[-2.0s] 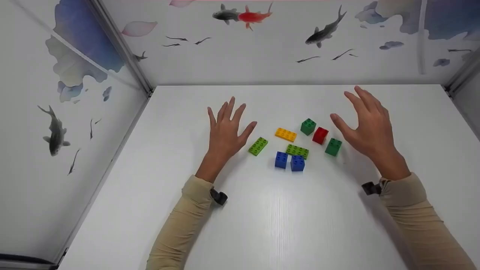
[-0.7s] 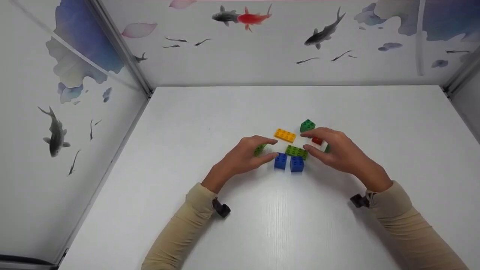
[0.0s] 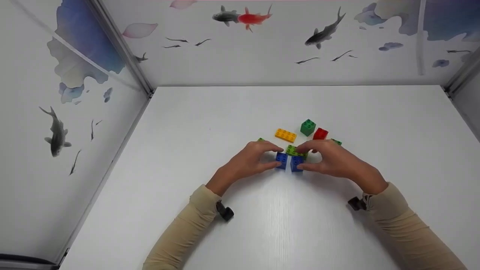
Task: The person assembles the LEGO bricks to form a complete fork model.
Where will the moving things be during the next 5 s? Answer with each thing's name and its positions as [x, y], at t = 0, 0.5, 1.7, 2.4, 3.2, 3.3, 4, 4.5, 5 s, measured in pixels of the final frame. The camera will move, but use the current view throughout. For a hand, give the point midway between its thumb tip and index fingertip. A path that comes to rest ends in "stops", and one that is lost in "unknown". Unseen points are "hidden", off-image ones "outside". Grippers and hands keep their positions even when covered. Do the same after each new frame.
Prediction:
blue square brick: [297, 164] [298, 164] [298, 153] [295, 152] [291, 153] [291, 154] [289, 154] stops

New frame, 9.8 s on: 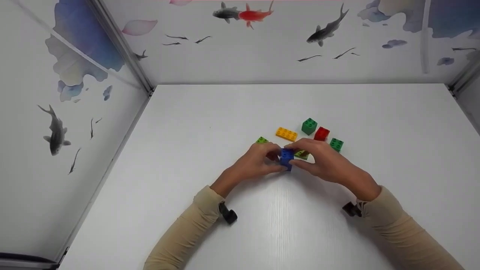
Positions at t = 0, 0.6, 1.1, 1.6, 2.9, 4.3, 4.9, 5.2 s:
blue square brick: [286, 165] [284, 159] [265, 134] [255, 129] [262, 132] stops
blue square brick: [287, 155] [285, 149] [262, 126] [252, 122] [262, 122] stops
lime green flat brick: [262, 141] [262, 141] [262, 141] [262, 141] [260, 146] [272, 162] stops
lime green flat brick: [301, 154] [301, 154] [298, 152] [296, 153] [296, 159] [295, 163] stops
left hand: [288, 163] [286, 158] [269, 134] [258, 128] [263, 149] [273, 164] stops
right hand: [292, 159] [297, 160] [299, 162] stops

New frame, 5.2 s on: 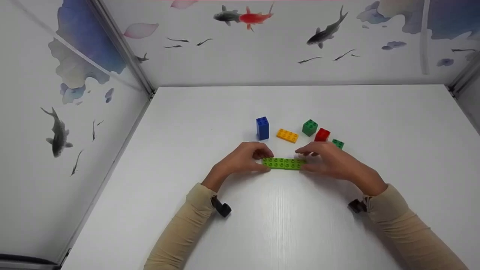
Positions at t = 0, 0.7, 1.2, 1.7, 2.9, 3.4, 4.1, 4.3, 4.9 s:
dark green square brick: [337, 144] [337, 144] [337, 144] [335, 148] [316, 150] [309, 154] [306, 159] stops
right hand: [302, 163] [321, 145] [336, 143] [337, 147] [319, 150] [313, 155] [309, 161] stops

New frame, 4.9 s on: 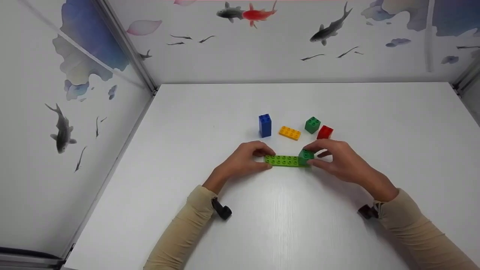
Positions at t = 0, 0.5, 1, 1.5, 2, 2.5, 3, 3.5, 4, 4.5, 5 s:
red brick: [325, 133] [325, 133] [325, 133] [325, 133] [325, 133] [325, 133] [325, 133] [325, 133] [325, 142] [321, 144] [309, 140]
right hand: [310, 159] [307, 159] [307, 160] [305, 159] [306, 160] [310, 155] [326, 141] [327, 140] [330, 144] [325, 146] [315, 141]

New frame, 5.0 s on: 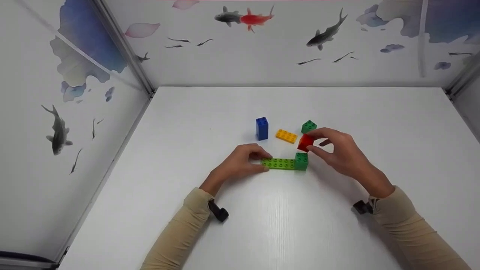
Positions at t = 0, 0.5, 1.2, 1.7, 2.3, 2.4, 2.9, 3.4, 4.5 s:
red brick: [305, 143] [290, 149] [285, 159] stops
right hand: [311, 144] [295, 149] [289, 161] stops

